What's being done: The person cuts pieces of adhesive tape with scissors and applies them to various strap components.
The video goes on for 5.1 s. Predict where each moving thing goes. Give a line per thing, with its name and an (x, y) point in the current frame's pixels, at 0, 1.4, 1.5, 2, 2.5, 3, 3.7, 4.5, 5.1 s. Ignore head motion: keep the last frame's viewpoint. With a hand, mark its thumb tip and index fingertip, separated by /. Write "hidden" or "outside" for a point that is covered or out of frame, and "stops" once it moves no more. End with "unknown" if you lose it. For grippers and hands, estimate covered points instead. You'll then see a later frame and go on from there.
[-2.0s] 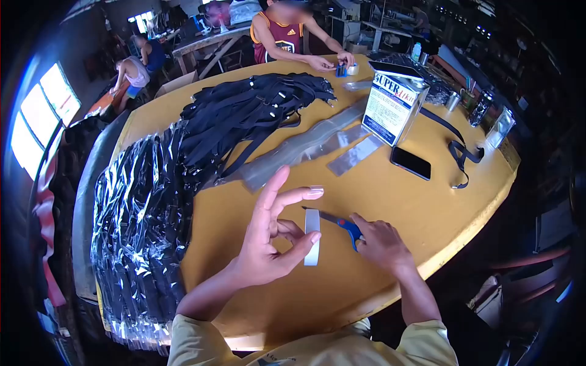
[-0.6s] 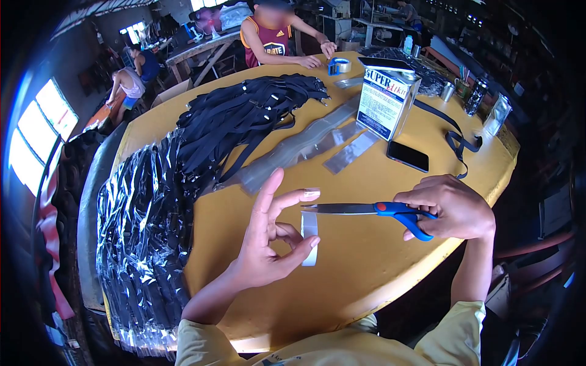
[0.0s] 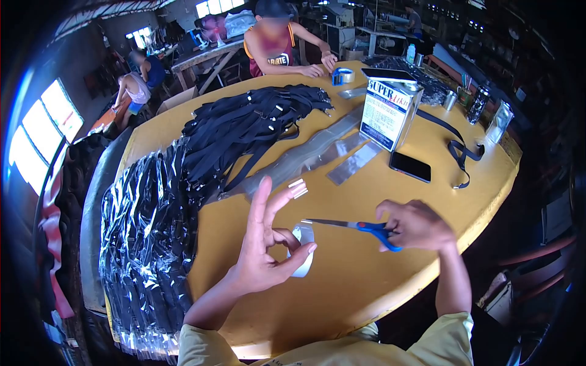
roll of clear tape: (301, 251) (294, 219) (300, 225) (301, 223) (299, 223) (298, 222) (307, 225) (293, 247) (304, 226)
blue-handled scissors: (363, 226) (353, 239) stops
small piece of clear tape: (298, 188) (332, 218) (354, 222) (448, 254) (451, 250) (451, 251) hidden hidden hidden
left hand: (306, 246)/(260, 175) (309, 237)/(313, 210) (302, 235)/(298, 187) (288, 211)/(250, 168) (282, 208)/(242, 167) (289, 215)/(226, 168) (289, 226)/(231, 186) (307, 266)/(256, 268) (315, 251)/(269, 179)
right hand: (385, 243)/(384, 222) (338, 219)/(360, 192) (360, 225)/(382, 201) (449, 254)/(457, 257) (451, 250)/(459, 252) (451, 252)/(457, 253) (478, 239)/(486, 235) (310, 229)/(301, 192) (319, 210)/(313, 175)

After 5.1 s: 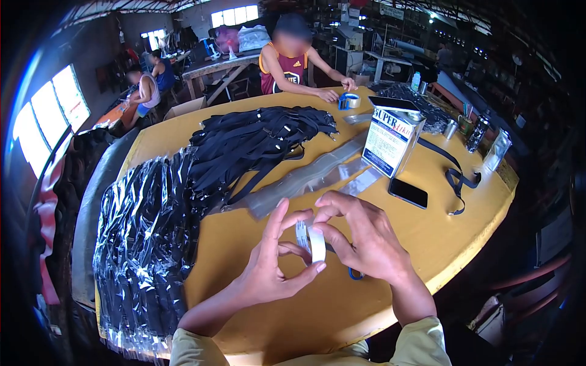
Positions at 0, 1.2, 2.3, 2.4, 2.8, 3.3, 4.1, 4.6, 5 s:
roll of clear tape: (310, 242) (306, 257) (285, 249) (285, 247) (290, 248) (297, 255) (295, 254) (283, 242) (289, 241)
blue-handled scissors: (353, 271) (353, 271) (349, 251) (355, 247) (385, 229) (374, 228) (365, 226) (346, 239) (344, 258)
small piece of clear tape: hidden hidden hidden hidden hidden hidden hidden (279, 197) (298, 214)
left hand: (318, 265)/(282, 196) (312, 261)/(280, 194) (289, 248)/(242, 182) (289, 249)/(239, 180) (294, 254)/(249, 182) (300, 262)/(253, 186) (298, 256)/(249, 183) (291, 253)/(244, 193) (299, 253)/(275, 214)
right hand: (325, 228)/(324, 196) (323, 221)/(320, 160) (368, 263)/(360, 248) (374, 263)/(365, 245) (412, 258)/(396, 221) (407, 247)/(386, 217) (403, 239)/(380, 218) (360, 259)/(363, 244) (326, 231)/(323, 220)

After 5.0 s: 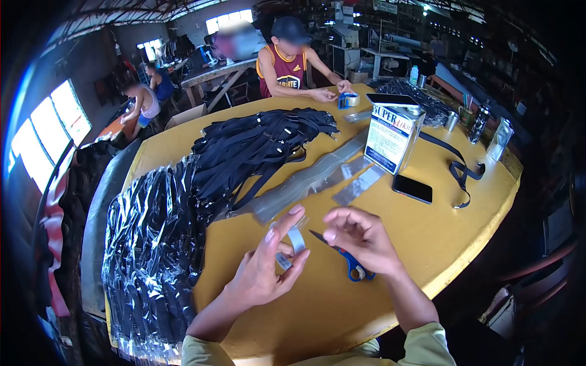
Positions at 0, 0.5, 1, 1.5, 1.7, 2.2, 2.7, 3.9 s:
roll of clear tape: (291, 245) (289, 241) (292, 227) (298, 231) (293, 232) (295, 234) (300, 234) (292, 261)
small piece of clear tape: (299, 218) (310, 223) (377, 246) (451, 274) (448, 273) (446, 272) (445, 275) hidden
left hand: (303, 256)/(274, 220) (307, 254)/(284, 227) (285, 236)/(245, 206) (284, 221)/(247, 187) (287, 227)/(227, 188) (291, 229)/(229, 186) (293, 229)/(232, 189) (304, 278)/(258, 260)
right hand: (329, 233)/(325, 222) (316, 231)/(325, 203) (379, 249)/(399, 228) (451, 277)/(457, 278) (448, 274)/(454, 276) (444, 273)/(451, 276) (443, 274)/(449, 277) (311, 255)/(299, 225)

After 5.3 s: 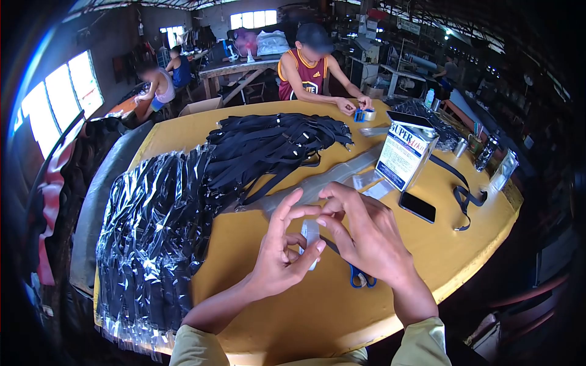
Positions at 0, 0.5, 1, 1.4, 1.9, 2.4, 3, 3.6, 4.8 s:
roll of clear tape: (310, 244) (307, 243) (314, 252) (318, 257) (319, 259) (317, 257) (310, 250) hidden (307, 253)
blue-handled scissors: (352, 265) (352, 265) (352, 265) (352, 265) (352, 265) (349, 259) (393, 240) (381, 237) (351, 254)
left hand: (322, 245)/(296, 188) (316, 242)/(289, 188) (321, 248)/(297, 193) (325, 253)/(301, 194) (324, 255)/(301, 195) (314, 254)/(285, 188) (311, 252)/(281, 180) unknown
right hand: (327, 223)/(328, 191) (323, 241)/(329, 215) (332, 217)/(332, 174) (335, 219)/(333, 176) (362, 215)/(373, 193) (361, 276)/(364, 262) (406, 274)/(403, 238) (402, 265)/(395, 232) (362, 268)/(361, 251)

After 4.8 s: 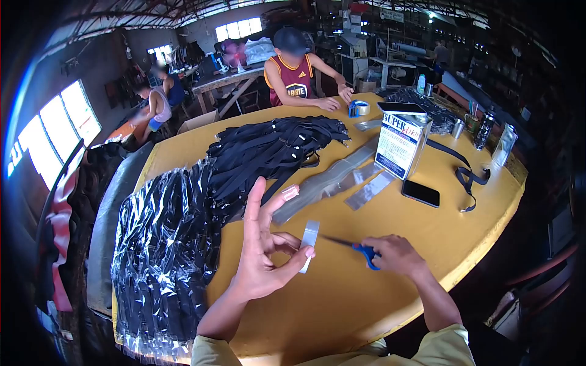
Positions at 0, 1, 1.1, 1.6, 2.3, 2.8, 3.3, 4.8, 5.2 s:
roll of clear tape: (308, 248) (307, 242) (303, 238) (294, 224) (296, 228) (289, 226) (262, 220) (250, 221) (249, 211)
small piece of clear tape: (290, 192) (314, 213) (323, 212) (418, 249) (451, 277) (449, 278) hidden hidden hidden
left hand: (306, 249)/(256, 179) (317, 248)/(282, 201) (314, 242)/(280, 199) (286, 220)/(219, 179) (278, 213)/(234, 174) (270, 211)/(224, 174) (269, 220)/(201, 172) (273, 240)/(203, 171) (273, 226)/(217, 165)
right hand: (370, 260)/(367, 243) (321, 214)/(333, 187) (326, 212)/(340, 185) (420, 248)/(434, 236) (451, 277)/(455, 282) (447, 278)/(453, 281) (450, 279)/(451, 280) (262, 197)/(238, 171) (274, 215)/(237, 191)

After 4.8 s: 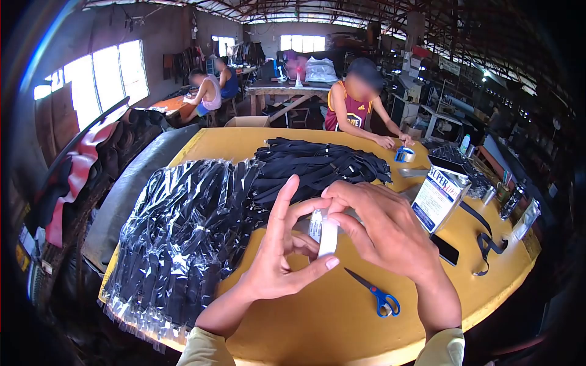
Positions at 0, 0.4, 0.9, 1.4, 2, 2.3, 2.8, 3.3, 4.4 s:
roll of clear tape: (323, 235) (320, 225) (313, 239) (314, 240) (309, 236) (308, 233) (306, 231) (315, 242) (321, 250)
blue-handled scissors: (376, 293) (376, 293) (376, 293) (376, 293) (376, 293) (374, 291) (385, 277) (392, 234) (386, 237)
left hand: (332, 257)/(290, 176) (331, 245)/(298, 174) (329, 242)/(303, 178) (324, 240)/(290, 173) (313, 236)/(287, 172) (311, 235)/(290, 173) (309, 241)/(284, 167) (316, 255)/(297, 176) (321, 259)/(309, 181)
right hand: (341, 217)/(333, 189) (343, 235)/(326, 206) (333, 202)/(324, 158) (328, 197)/(322, 141) (389, 299)/(391, 286) (385, 307)/(386, 292) (397, 293)/(394, 277) (410, 269)/(405, 230) (406, 264)/(397, 230)

